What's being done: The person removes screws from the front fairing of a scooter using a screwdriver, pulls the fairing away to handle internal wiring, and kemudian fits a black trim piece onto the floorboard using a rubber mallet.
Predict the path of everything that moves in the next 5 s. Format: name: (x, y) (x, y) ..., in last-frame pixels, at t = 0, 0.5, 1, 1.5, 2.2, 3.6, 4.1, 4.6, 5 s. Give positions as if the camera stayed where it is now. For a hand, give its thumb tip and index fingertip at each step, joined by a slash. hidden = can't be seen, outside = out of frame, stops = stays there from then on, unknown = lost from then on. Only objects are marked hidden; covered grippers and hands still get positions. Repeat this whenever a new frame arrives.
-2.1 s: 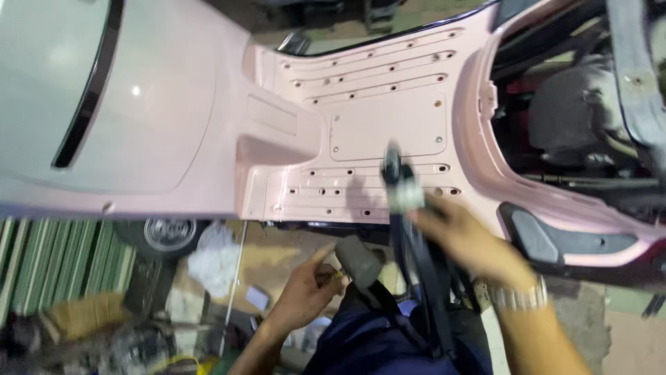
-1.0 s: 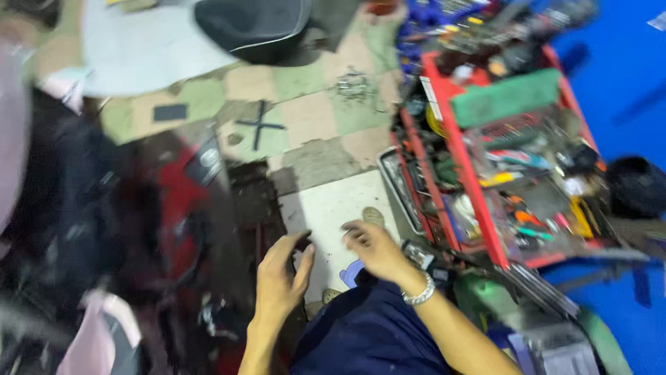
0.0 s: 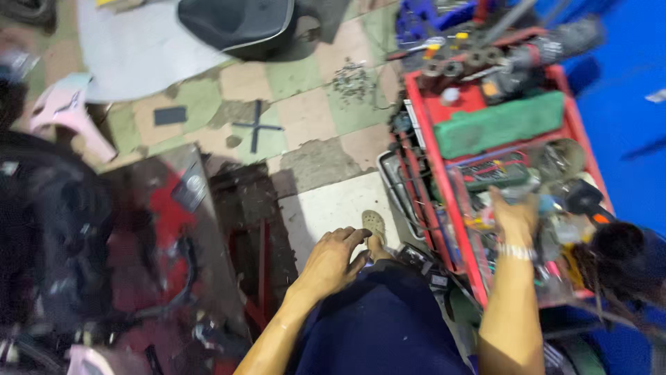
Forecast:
teal and red utility knife: (510, 200) outside outside outside outside outside outside (150, 325) (132, 340)
left hand: (366, 256)/(365, 237) outside/(177, 373) outside outside outside outside outside outside outside
right hand: (491, 196)/(529, 192) (199, 363)/(194, 340) outside outside outside outside outside (168, 336)/(168, 323) (147, 347)/(153, 339)

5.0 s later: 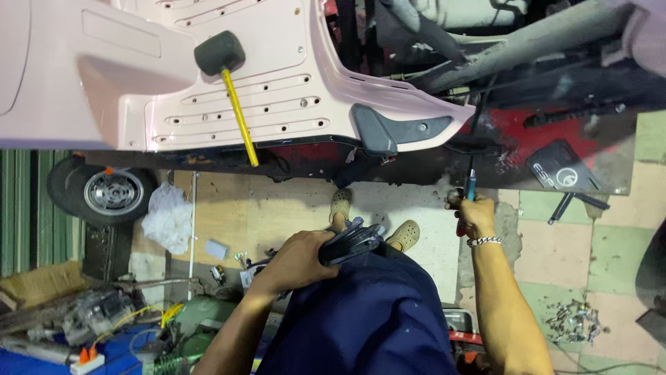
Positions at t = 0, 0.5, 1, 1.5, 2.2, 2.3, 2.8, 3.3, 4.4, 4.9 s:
rubber mallet with yellow handle: (229, 82) (229, 82) (229, 82) (229, 82) (219, 175) (218, 189) (250, 183) (230, 179) (217, 151) (134, 116)
bundle of black rubber trim strips: (343, 246) (296, 239) (218, 228) (95, 108) (113, 104) stops
teal and red utility knife: (469, 192) (422, 173) (413, 214) (413, 214) hidden hidden hidden hidden hidden hidden
single black rubber trim strip: hidden hidden hidden hidden hidden hidden hidden hidden (186, 98) (190, 170)
single black rubber trim strip: hidden hidden hidden hidden hidden hidden hidden hidden (155, 74) (77, 10)
left hand: (336, 270)/(335, 249) (306, 263)/(300, 241) (261, 243)/(252, 231) (156, 107)/(166, 106) (229, 210)/(222, 192) (232, 220)/(225, 202) (118, 197)/(118, 175) (96, 202)/(98, 186) (143, 118)/(154, 111) (135, 211)/(144, 194)
right hand: (450, 195)/(455, 199) (425, 185)/(428, 166) (354, 219)/(364, 197) (232, 114)/(205, 87) (199, 196)/(212, 192) (207, 202)/(217, 203) (247, 196)/(251, 199) (230, 192)/(233, 193) (238, 162)/(245, 153) (209, 145)/(215, 137)

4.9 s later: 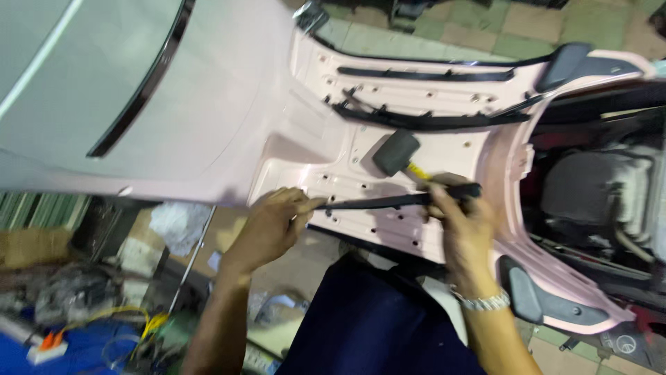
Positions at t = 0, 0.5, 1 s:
single black rubber trim strip: (390, 201) (361, 183) (358, 176)
left hand: (312, 217)/(324, 203) (272, 183)/(270, 167) (290, 159)/(292, 149)
right hand: (432, 189)/(430, 178) (436, 225)/(436, 211) (435, 209)/(435, 199)

